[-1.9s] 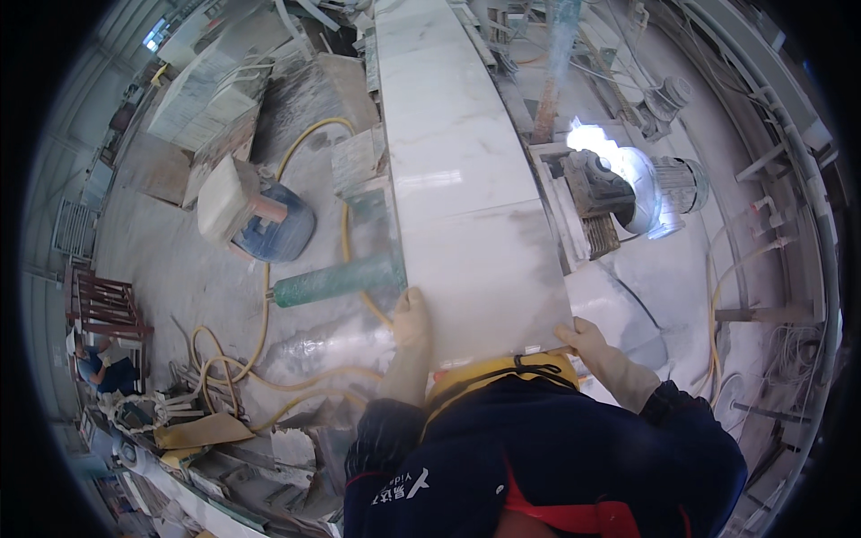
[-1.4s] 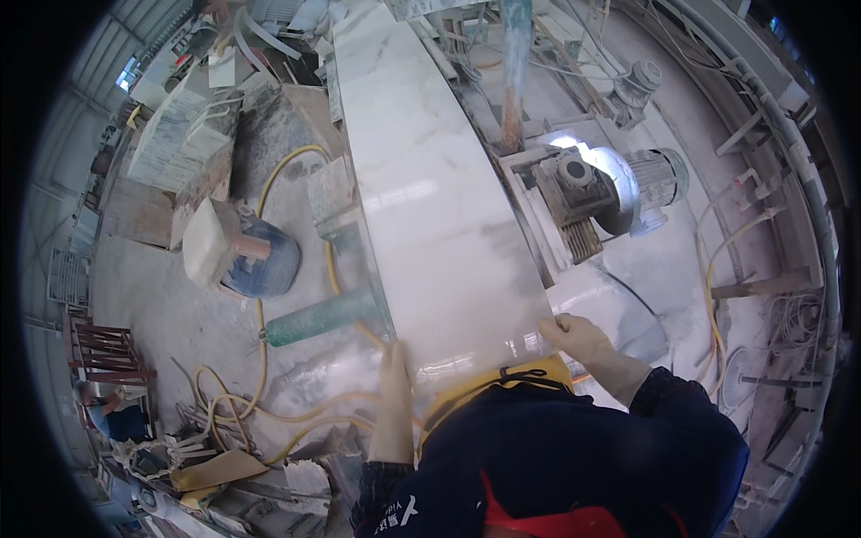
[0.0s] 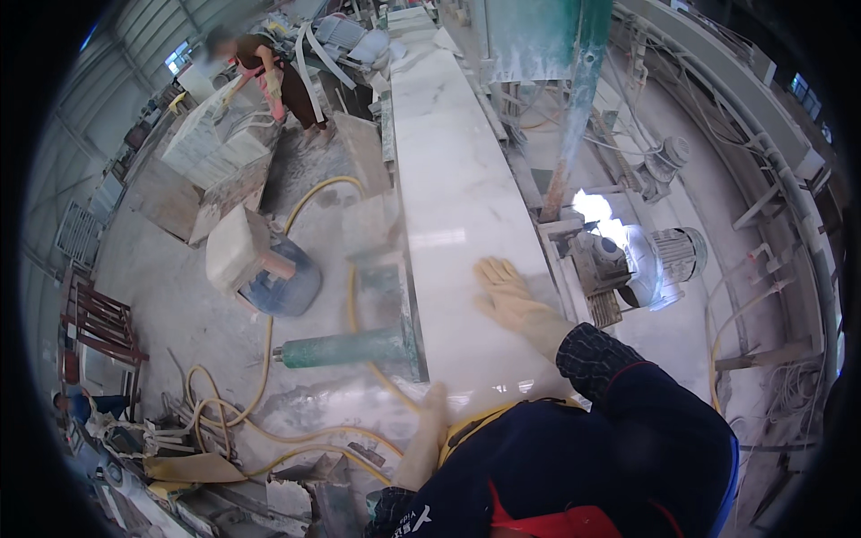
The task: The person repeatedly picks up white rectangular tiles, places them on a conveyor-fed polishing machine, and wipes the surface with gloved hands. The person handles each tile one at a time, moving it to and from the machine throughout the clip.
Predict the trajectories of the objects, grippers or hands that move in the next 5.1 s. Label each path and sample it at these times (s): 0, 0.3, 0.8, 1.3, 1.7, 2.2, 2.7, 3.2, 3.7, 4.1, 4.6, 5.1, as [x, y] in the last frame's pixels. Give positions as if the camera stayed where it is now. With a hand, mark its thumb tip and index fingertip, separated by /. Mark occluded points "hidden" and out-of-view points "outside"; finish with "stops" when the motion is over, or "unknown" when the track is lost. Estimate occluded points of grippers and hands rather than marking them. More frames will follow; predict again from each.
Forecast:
white tile with a faint brownish edge patch: [492, 342] [486, 339] [474, 352] [481, 368] [484, 360] [479, 357] [478, 350] [474, 363] [476, 352] [476, 347] stops
left hand: [439, 383]/[448, 383] [441, 377]/[447, 381] [428, 391]/[433, 385] [424, 508]/[429, 504] [432, 522]/[440, 519] [429, 520]/[434, 516] [424, 513]/[430, 509] [425, 513]/[429, 514] [423, 508]/[427, 506] [422, 502]/[425, 499] [419, 507]/[426, 505] [439, 507]/[440, 504]
right hand: [478, 300]/[480, 268] [476, 294]/[477, 261] [478, 288]/[479, 255] [482, 271]/[479, 240] [482, 262]/[478, 233] [482, 253]/[481, 230] [482, 248]/[481, 230] [483, 259]/[479, 238] [484, 260]/[484, 239] [484, 257]/[482, 233] [478, 266]/[478, 235] [475, 264]/[476, 232]

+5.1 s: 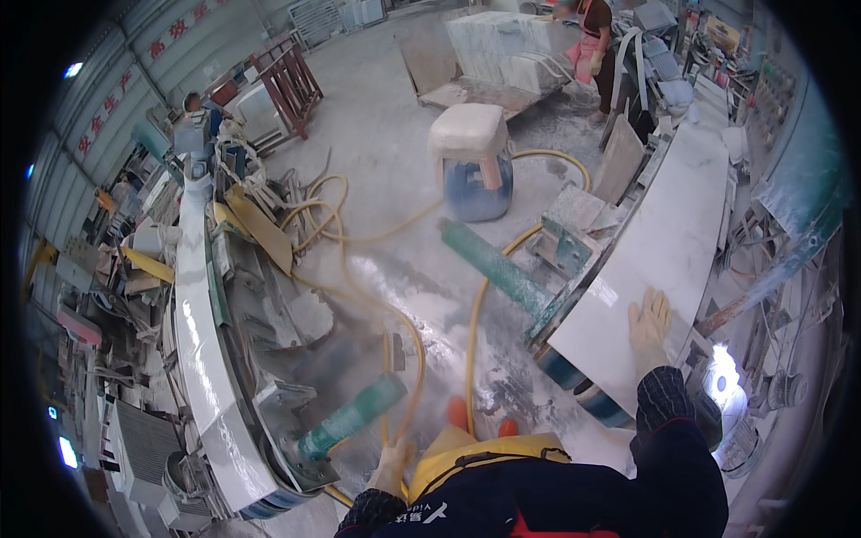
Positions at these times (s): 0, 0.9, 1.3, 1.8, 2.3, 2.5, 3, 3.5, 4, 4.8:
white tile with a faint brownish edge patch: [620, 338] [590, 331] stops
white tile with a large grey patch: [237, 459] [237, 459] [212, 474] [206, 477] [212, 477] [209, 478] [211, 479] [222, 479] [217, 489] [397, 397]
left hand: [404, 437]/[405, 437] [364, 497]/[368, 498] [269, 502]/[271, 508] [269, 498]/[272, 511] [274, 499]/[277, 511] [274, 500]/[276, 513] [279, 502]/[282, 516] [288, 504]/[287, 516] [304, 509]/[294, 504] [339, 386]/[347, 369]
right hand: [633, 308]/[652, 289] [501, 379]/[498, 377] [498, 409]/[503, 413] [460, 420]/[468, 424] [492, 425]/[494, 425] [486, 424]/[493, 427] [449, 427]/[460, 433] [266, 432]/[268, 422] [258, 473]/[266, 464] [464, 451]/[467, 440]

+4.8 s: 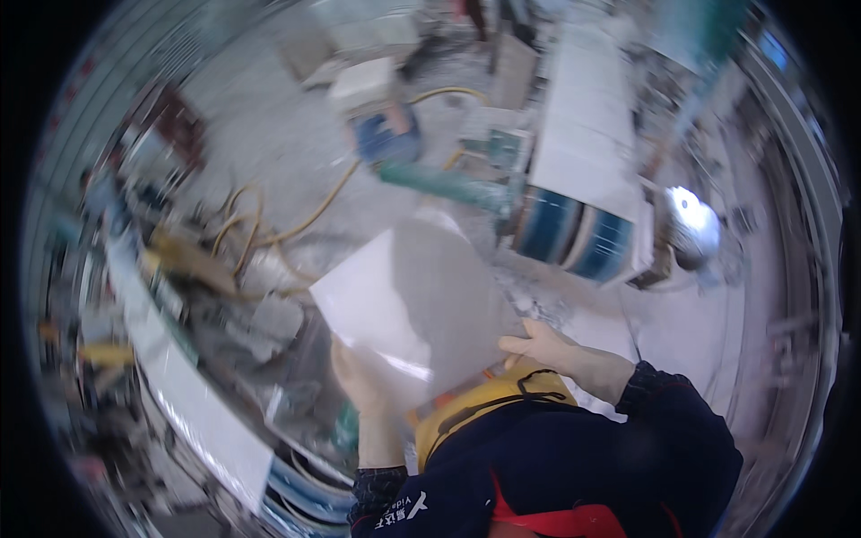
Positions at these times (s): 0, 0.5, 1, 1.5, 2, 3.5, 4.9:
white tile with a large grey patch: [417, 309] [545, 288] [543, 279] [552, 276] [555, 264] hidden [557, 242]
left hand: [346, 347]/[345, 329] [504, 253]/[499, 241] [506, 239]/[506, 225] [508, 239]/[504, 227] [513, 232]/[508, 222] [447, 288]/[451, 296] [443, 307]/[441, 306]
right hand: [500, 345]/[495, 338] [601, 342]/[593, 344] [598, 327]/[591, 334] [603, 322]/[595, 328] [625, 286]/[635, 277] unknown

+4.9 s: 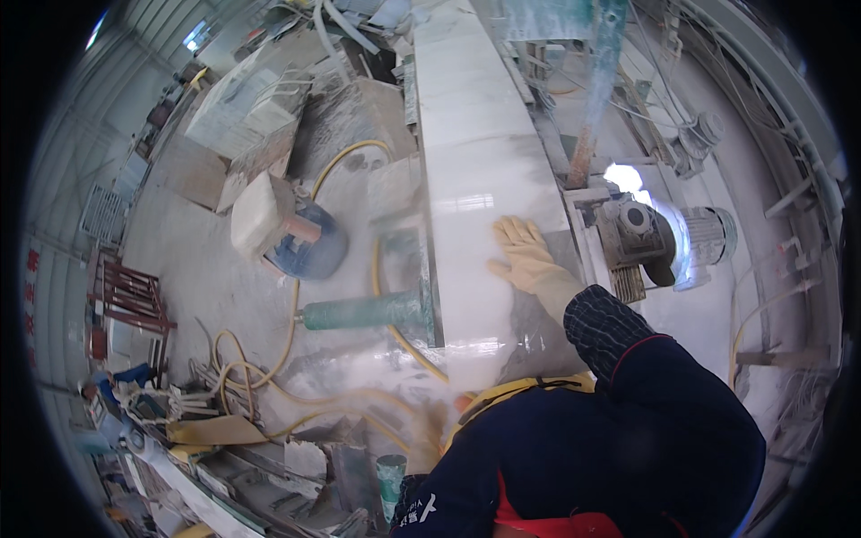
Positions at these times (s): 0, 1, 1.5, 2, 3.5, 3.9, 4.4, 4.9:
white tile with a large grey patch: [510, 299] [500, 306] [500, 303] [499, 297] hidden [495, 277] hidden hidden
left hand: [432, 404]/[430, 399] [429, 468]/[424, 465] [427, 471]/[422, 468] [425, 472]/[417, 469] [415, 470]/[418, 468] [414, 469]/[422, 467] [414, 466]/[423, 464] [416, 460]/[428, 459]
right hand: [494, 263]/[499, 225] [500, 245]/[504, 209] [498, 241]/[503, 204] [497, 236]/[500, 201] unknown

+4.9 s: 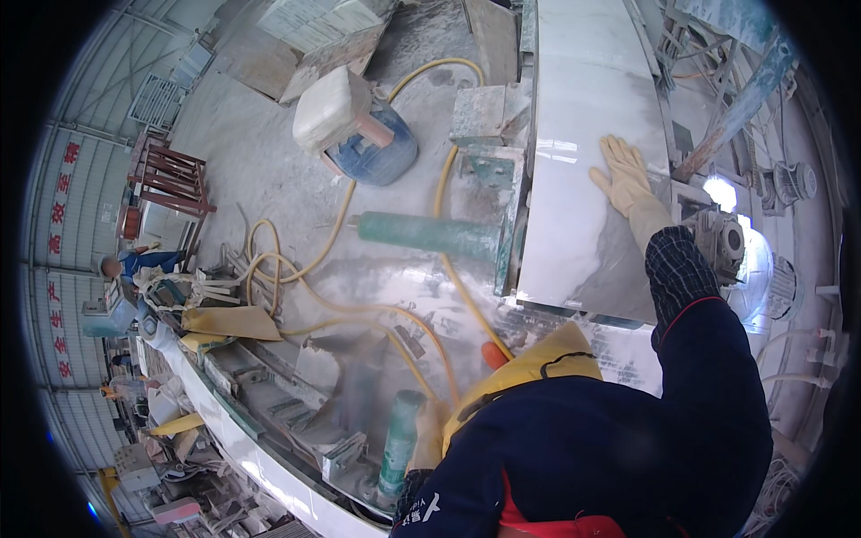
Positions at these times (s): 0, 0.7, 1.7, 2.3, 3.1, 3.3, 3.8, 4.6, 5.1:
white tile with a large grey patch: hidden [596, 225] [606, 177] stops
plain white glossy tile: [320, 510] [320, 510] [320, 510] outside outside outside [352, 490] [581, 351] [579, 341]
left hand: [431, 398]/[443, 401] [436, 388]/[441, 388] [447, 521]/[449, 514] [403, 535]/[415, 535] [413, 521]/[417, 517] [402, 523]/[404, 516] [338, 497]/[341, 485] [497, 315]/[507, 313] [518, 304]/[525, 296]

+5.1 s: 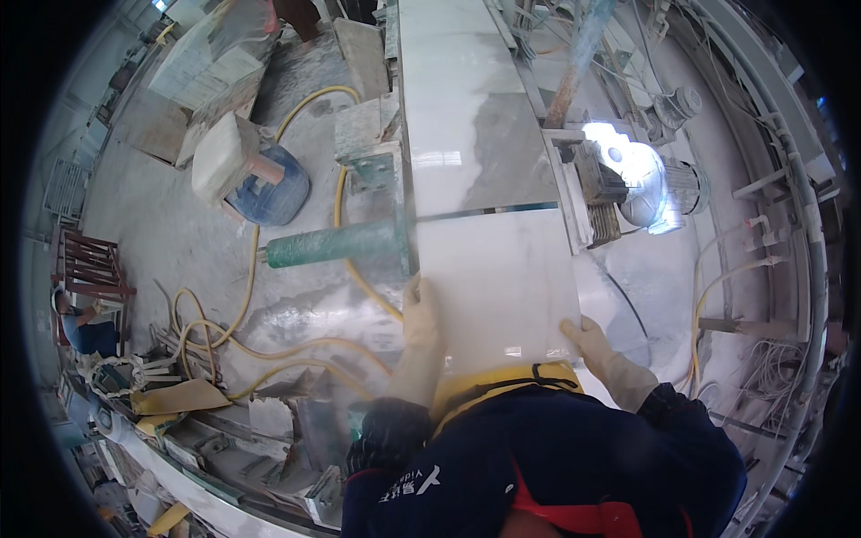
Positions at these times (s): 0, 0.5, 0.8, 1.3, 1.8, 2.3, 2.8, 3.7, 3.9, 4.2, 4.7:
plain white glossy tile: [496, 289] [495, 280] [492, 274] [493, 274] [480, 270] [479, 263] [479, 259] [475, 249] [474, 246] [470, 249] [479, 245]
left hand: [430, 281]/[435, 274] [427, 269]/[432, 262] [425, 268]/[430, 260] [420, 289]/[424, 283] [422, 301]/[422, 303] [421, 295]/[421, 296] [421, 292]/[426, 298] [419, 281]/[429, 293] [419, 278]/[430, 290] [418, 278]/[428, 288] [418, 273]/[427, 283]
right hand: [561, 322]/[555, 321] [560, 311]/[553, 308] [559, 310]/[552, 307] [542, 254]/[551, 223] [468, 204]/[471, 168] [461, 198]/[467, 165] [461, 195]/[466, 161] [460, 188]/[465, 155] [459, 186]/[464, 153] unknown

